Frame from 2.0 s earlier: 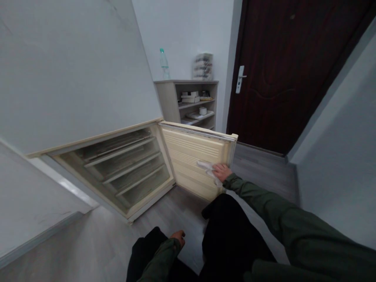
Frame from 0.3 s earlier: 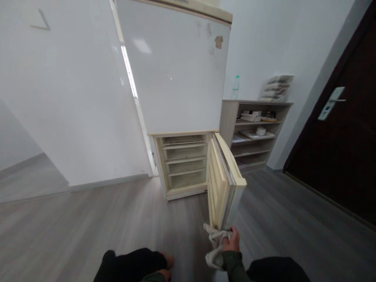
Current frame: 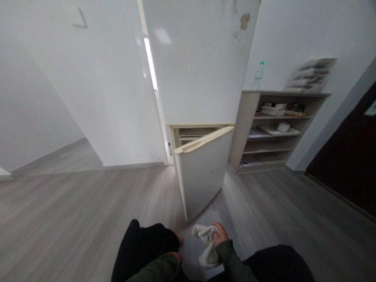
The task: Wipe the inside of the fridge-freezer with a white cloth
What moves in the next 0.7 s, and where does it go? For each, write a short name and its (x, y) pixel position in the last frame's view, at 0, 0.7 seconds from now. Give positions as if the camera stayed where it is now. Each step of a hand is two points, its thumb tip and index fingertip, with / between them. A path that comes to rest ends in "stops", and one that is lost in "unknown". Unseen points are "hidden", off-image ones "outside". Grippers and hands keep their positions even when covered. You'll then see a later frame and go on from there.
small white freezer door: (203, 174) (204, 157)

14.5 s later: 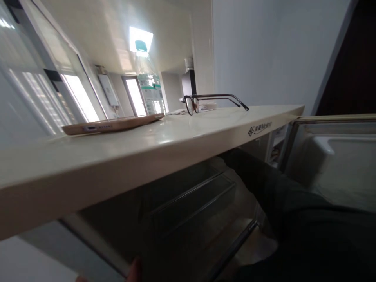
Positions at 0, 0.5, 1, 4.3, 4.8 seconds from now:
white cloth: hidden (228, 152) (149, 196) hidden hidden

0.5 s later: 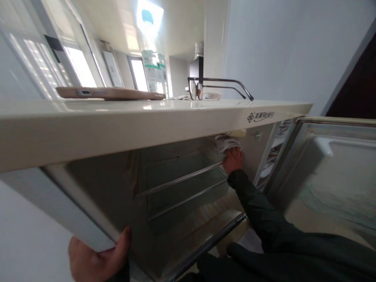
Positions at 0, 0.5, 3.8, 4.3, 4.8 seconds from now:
white cloth: (227, 145) (144, 176) hidden hidden hidden
left hand: (126, 224)/(104, 242) (123, 224)/(106, 233) unknown
right hand: (227, 156)/(225, 152) (148, 204)/(142, 199) unknown

